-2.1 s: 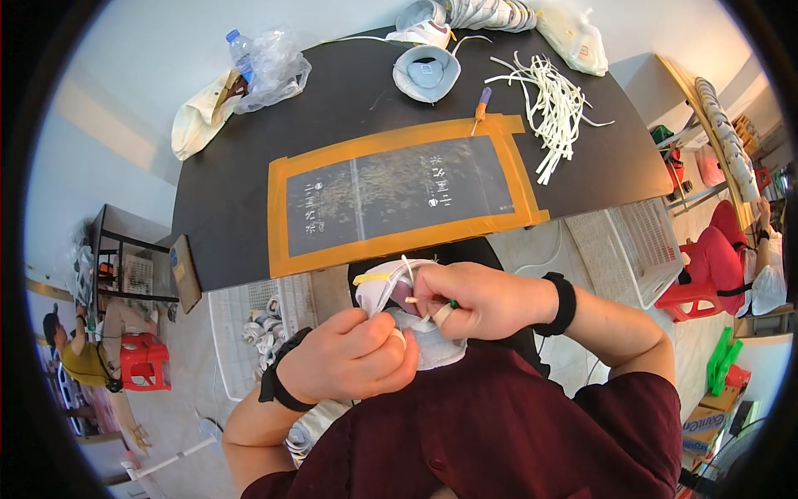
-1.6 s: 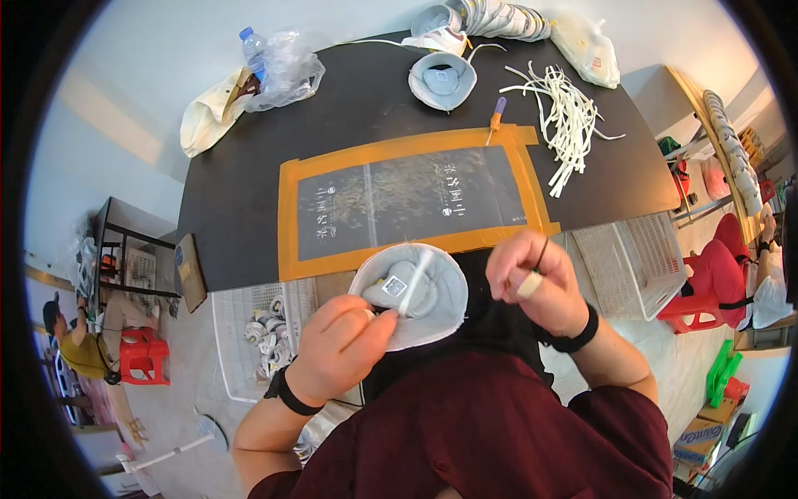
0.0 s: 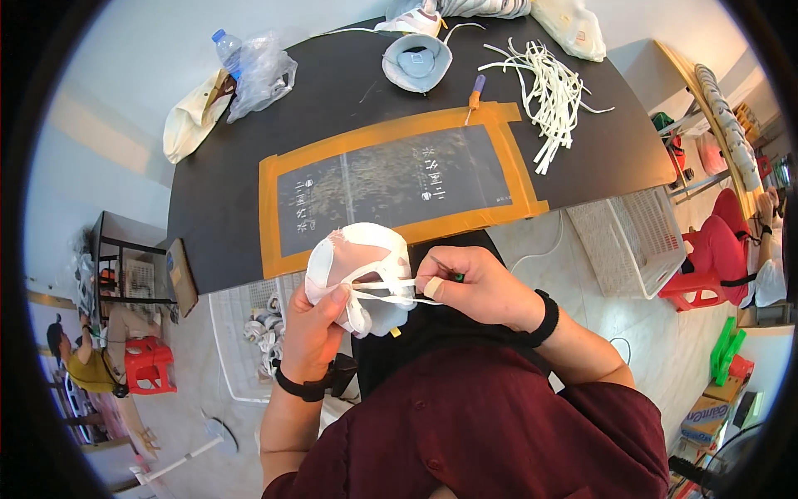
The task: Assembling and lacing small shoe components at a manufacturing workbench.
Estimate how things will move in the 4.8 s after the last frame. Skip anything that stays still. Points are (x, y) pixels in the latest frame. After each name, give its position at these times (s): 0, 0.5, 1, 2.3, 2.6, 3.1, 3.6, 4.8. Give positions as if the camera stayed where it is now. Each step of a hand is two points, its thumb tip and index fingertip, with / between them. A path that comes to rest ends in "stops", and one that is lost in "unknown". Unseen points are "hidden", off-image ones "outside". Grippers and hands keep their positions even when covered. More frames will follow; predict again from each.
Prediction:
white and pink laced shoe upper: (360, 276) (361, 283) (364, 288) (361, 284) (366, 286) (378, 299) (345, 234) (384, 302)
green-handled lacing hook: (454, 277) (456, 284) (473, 275) hidden hidden hidden hidden (450, 294)
left hand: (342, 287)/(344, 258) (347, 309)/(344, 272) (346, 320)/(343, 279) (331, 295)/(337, 266) (333, 292)/(343, 270) (310, 282)/(353, 270) (344, 279)/(336, 242) (377, 300)/(373, 267)
right hand: (422, 286)/(425, 291) (426, 294)/(426, 297) (443, 283)/(439, 278) (454, 261)/(447, 266) (466, 251)/(463, 244) (400, 268)/(397, 266) (404, 249)/(395, 253) (414, 301)/(419, 294)

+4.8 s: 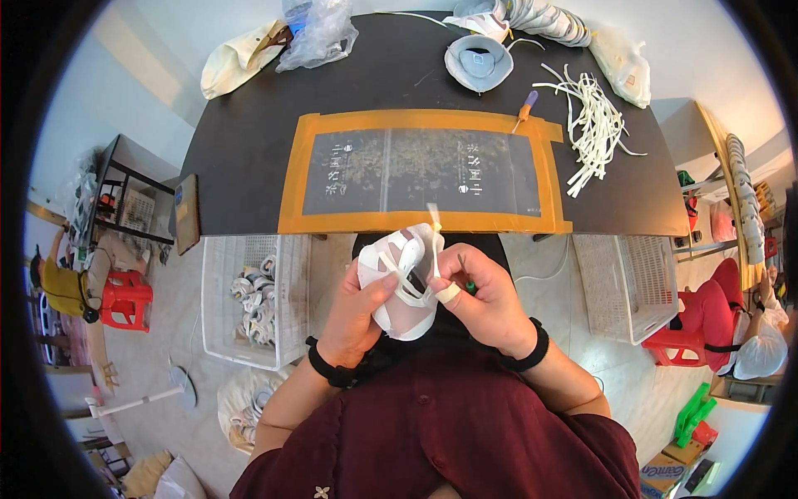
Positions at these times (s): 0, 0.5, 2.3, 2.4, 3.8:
white and pink laced shoe upper: (400, 282) (398, 283) (386, 196) (388, 197) (383, 213)
green-handled lacing hook: (469, 287) (464, 295) hidden hidden (433, 240)
left hand: (394, 279)/(395, 245) (388, 276)/(393, 250) (378, 207)/(375, 182) (378, 209)/(375, 183) (381, 232)/(377, 203)
right hand: (432, 286)/(439, 282) (431, 296)/(434, 292) (478, 217)/(471, 222) (473, 216)/(467, 223) (411, 245)/(410, 238)

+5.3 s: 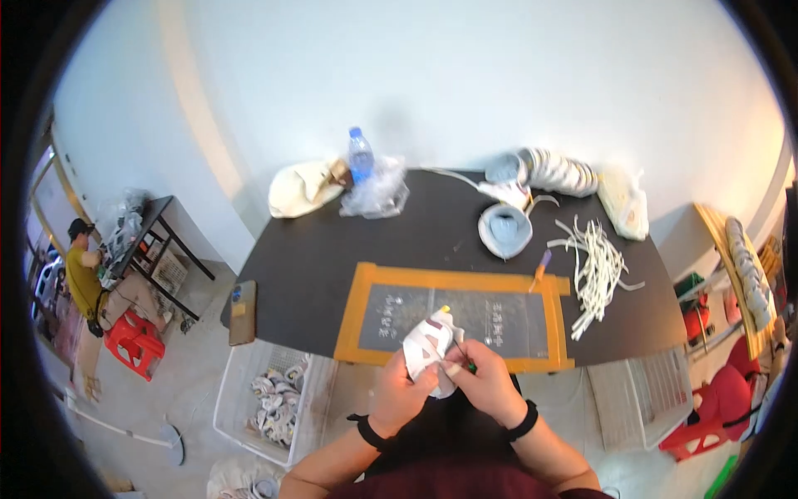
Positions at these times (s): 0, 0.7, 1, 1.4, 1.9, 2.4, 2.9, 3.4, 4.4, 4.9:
white and pink laced shoe upper: (431, 349) (426, 306) (425, 306) (425, 307) (417, 297) (419, 301) (424, 300) (429, 303) (437, 303) (441, 299)
green-handled lacing hook: (469, 366) (465, 329) (454, 326) (460, 331) (455, 323) (449, 327) hidden hidden hidden hidden
left hand: (433, 366)/(430, 344) (425, 315)/(422, 298) (426, 316)/(423, 300) (424, 316)/(421, 300) (417, 307)/(413, 294) (421, 316)/(417, 303) (426, 319)/(426, 304) (433, 322)/(429, 316) (439, 323)/(438, 330) (443, 323)/(440, 331)
right hand: (447, 366)/(452, 359) (461, 337)/(462, 328) (452, 332)/(454, 321) (455, 338)/(453, 325) (450, 325)/(445, 312) (445, 327)/(440, 316) (447, 320)/(443, 319) (446, 323)/(446, 322) (453, 330)/(454, 326) (453, 324)/(453, 320)

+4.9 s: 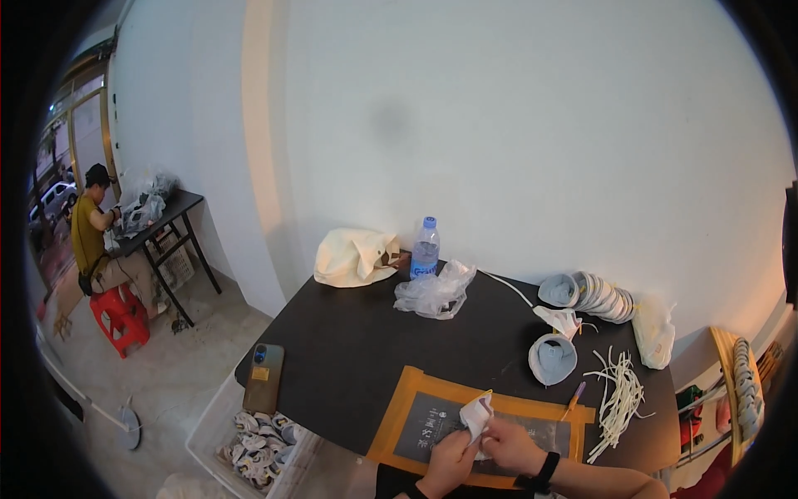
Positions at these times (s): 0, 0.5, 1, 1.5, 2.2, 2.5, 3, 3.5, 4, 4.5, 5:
white and pink laced shoe upper: (478, 417) (475, 415) (474, 424) (474, 427) (466, 430) (473, 438) stops
green-handled lacing hook: hidden hidden hidden hidden (484, 420) (511, 426) (495, 431) (493, 414) (506, 418) (514, 433) (496, 432)
left hand: (477, 441)/(470, 446) (470, 435)/(465, 436) (463, 432)/(469, 417) (470, 432)/(469, 415) (462, 428)/(467, 408) (469, 436)/(474, 417) stops
right hand: (483, 441)/(483, 436) (487, 449)/(487, 436) (511, 416)/(511, 417) (483, 434)/(481, 429) (489, 420)/(492, 415) (502, 430)/(500, 419) (480, 438)/(481, 432) (492, 418)/(492, 416) (500, 421)/(500, 414) (500, 437)/(494, 431) (478, 440)/(476, 435)

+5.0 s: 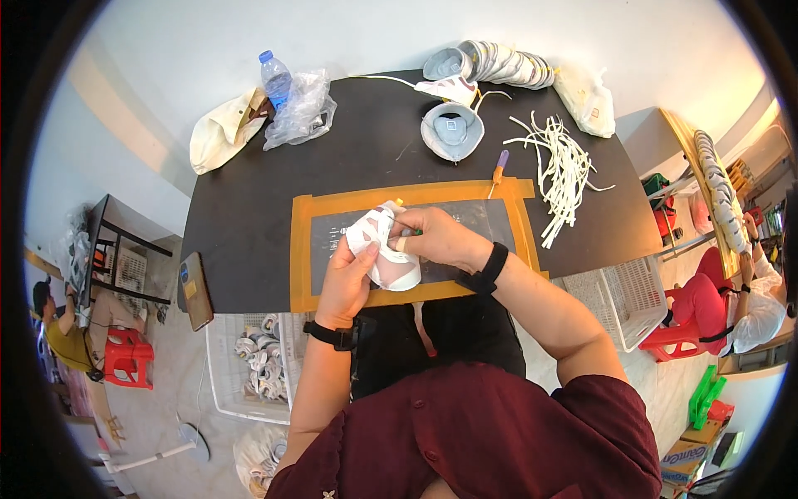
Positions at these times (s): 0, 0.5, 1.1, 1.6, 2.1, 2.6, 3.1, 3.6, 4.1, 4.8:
white and pink laced shoe upper: (383, 246) (385, 248) (388, 249) (382, 274) (386, 239) (384, 234) (378, 245) (380, 249) stops
green-handled lacing hook: (413, 232) (408, 234) (413, 224) hidden hidden hidden hidden hidden hidden (431, 259)
left hand: (374, 244)/(374, 222) (377, 251)/(378, 227) (375, 250)/(377, 227) (364, 252)/(377, 233) (352, 268)/(360, 261) (390, 277)/(393, 265) (384, 275)/(386, 262) (388, 276)/(389, 262) (399, 281)/(392, 259) (396, 282)/(392, 261)
right hand: (395, 247)/(393, 243) (396, 251)/(397, 248) (401, 242)/(408, 247) (420, 270)/(405, 261) (413, 257)/(413, 253) (410, 256)/(412, 252) (401, 266)/(400, 258) (399, 261)/(395, 257) (407, 257)/(407, 257) (405, 268)/(408, 266)

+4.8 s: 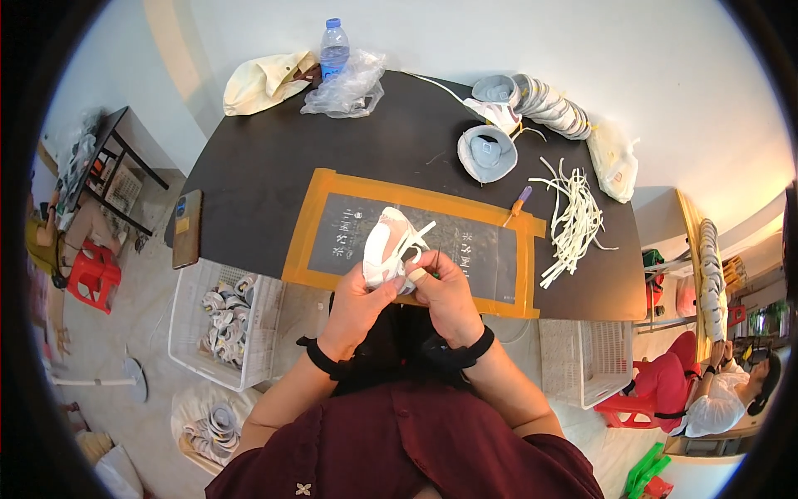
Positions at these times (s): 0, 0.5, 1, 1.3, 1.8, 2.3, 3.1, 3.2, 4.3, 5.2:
white and pink laced shoe upper: (391, 249) (390, 248) (391, 248) (394, 247) (392, 241) (390, 241) (401, 236) (402, 237) (398, 242) (395, 243)
green-handled lacing hook: (436, 267) hidden hidden hidden (419, 277) (414, 272) hidden hidden hidden hidden
left hand: (398, 280)/(398, 259) (394, 280)/(396, 260) (399, 277)/(397, 257) (401, 276)/(399, 259) (396, 265)/(395, 254) (395, 266)/(394, 256) (394, 268)/(394, 257) (396, 268)/(397, 257) (391, 260)/(391, 252) (387, 262)/(391, 256)
right hand: (409, 268)/(412, 268) (415, 264)/(416, 266) (414, 263)/(416, 266) (414, 265)/(415, 266) (421, 282)/(422, 275) (423, 286)/(420, 272) (416, 281)/(411, 270) (416, 283)/(409, 271) (414, 276)/(415, 271) (402, 275)/(404, 267)

